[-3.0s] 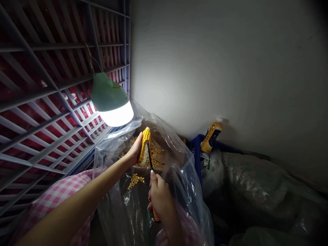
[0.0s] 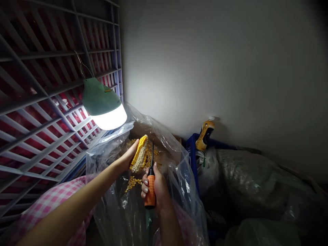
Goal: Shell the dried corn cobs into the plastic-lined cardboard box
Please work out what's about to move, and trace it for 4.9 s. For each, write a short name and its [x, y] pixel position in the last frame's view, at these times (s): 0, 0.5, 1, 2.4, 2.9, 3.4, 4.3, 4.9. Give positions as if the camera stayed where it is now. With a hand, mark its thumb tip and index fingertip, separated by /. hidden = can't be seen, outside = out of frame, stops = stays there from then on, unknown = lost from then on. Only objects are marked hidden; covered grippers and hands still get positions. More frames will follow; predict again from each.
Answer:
dried yellow corn cob: [139, 153] [140, 153] [140, 152] [137, 148] [135, 145] stops
orange-handled screwdriver: [151, 177] [153, 178] [152, 178] [147, 185] [144, 183] [139, 183] [139, 182] [148, 181]
left hand: [141, 140]/[150, 150] [142, 140]/[149, 149] [140, 140]/[147, 150] [133, 135]/[143, 141] [129, 134]/[137, 137] [131, 135]/[135, 137] [131, 136]/[135, 139] [132, 136]/[137, 139]
right hand: [156, 162]/[147, 171] [153, 167]/[149, 180] [153, 163]/[147, 175] [147, 171]/[144, 186] [145, 169]/[139, 183] [142, 169]/[135, 182] [140, 168]/[136, 181] [148, 167]/[142, 181]

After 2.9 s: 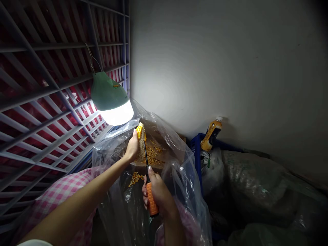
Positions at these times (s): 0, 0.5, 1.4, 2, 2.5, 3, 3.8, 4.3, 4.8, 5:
left hand: [135, 130]/[142, 134] [137, 131]/[140, 133] [136, 132]/[140, 136] [138, 133]/[141, 136] [139, 133]/[142, 136] [138, 133]/[142, 136] [140, 134]/[145, 140] [141, 135]/[147, 142] [141, 135]/[148, 144] [141, 135]/[148, 144]

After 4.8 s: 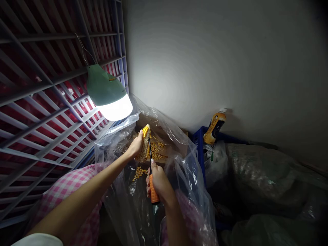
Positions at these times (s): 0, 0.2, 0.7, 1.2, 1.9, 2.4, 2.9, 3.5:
orange-handled screwdriver: [152, 172] [153, 170] [154, 171] [158, 168] [152, 168] [160, 169] [161, 173] [155, 173]
left hand: [142, 130]/[149, 138] [142, 130]/[150, 139] [143, 130]/[151, 139] [143, 129]/[152, 138] [141, 127]/[151, 135] [140, 125]/[151, 131] [145, 125]/[155, 134] [147, 131]/[151, 138]
right hand: [152, 158]/[148, 170] [152, 158]/[148, 170] [154, 157]/[150, 170] [158, 155]/[153, 169] [155, 154]/[148, 164] [162, 153]/[154, 167] [161, 157]/[157, 172] [157, 158]/[150, 171]

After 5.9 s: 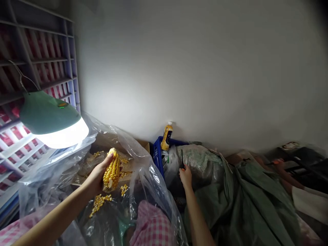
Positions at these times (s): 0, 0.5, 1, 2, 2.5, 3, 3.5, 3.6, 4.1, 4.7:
dried yellow corn cob: [112, 170] [112, 168] [106, 161] [130, 170] [126, 169] [122, 173] [124, 175] [123, 177] [116, 180] [117, 184]
orange-handled screwdriver: [184, 168] [172, 160] stops
left hand: [116, 156]/[120, 160] [117, 152]/[118, 157] [110, 148]/[110, 149] [123, 166]/[123, 177] [116, 165]/[118, 177] [120, 166]/[121, 174] [122, 165]/[121, 173] [121, 164]/[122, 174] [120, 160]/[119, 175] [124, 165]/[124, 172]
right hand: [180, 167]/[183, 162] [172, 158]/[174, 154] [114, 159]/[111, 160] [150, 157]/[136, 154] unknown

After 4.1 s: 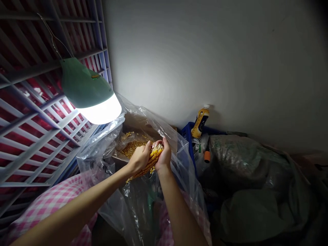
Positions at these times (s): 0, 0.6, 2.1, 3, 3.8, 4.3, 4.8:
dried yellow corn cob: [149, 161] [149, 165] [154, 157] [144, 147] [135, 151] [135, 153] [138, 152]
left hand: [151, 141]/[150, 156] [155, 147]/[154, 154] [159, 132]/[160, 152] [135, 122]/[143, 127] [139, 126]/[141, 133] [139, 128]/[142, 134] [143, 130]/[145, 136]
right hand: [166, 136]/[158, 146] [168, 141]/[162, 149] [176, 140]/[172, 147] [148, 150]/[151, 149] [139, 155]/[135, 164] [138, 157]/[132, 165] [147, 142]/[138, 146]

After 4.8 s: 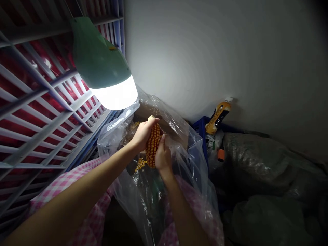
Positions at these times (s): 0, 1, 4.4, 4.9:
dried yellow corn cob: [153, 143] [152, 145] [166, 155] [166, 149]
left hand: [159, 120]/[161, 127] [158, 119]/[156, 125] [165, 141]/[172, 154] [163, 138]/[167, 149]
right hand: [163, 134]/[152, 137] [161, 126]/[148, 139] [188, 125]/[174, 135] [186, 124]/[171, 133]

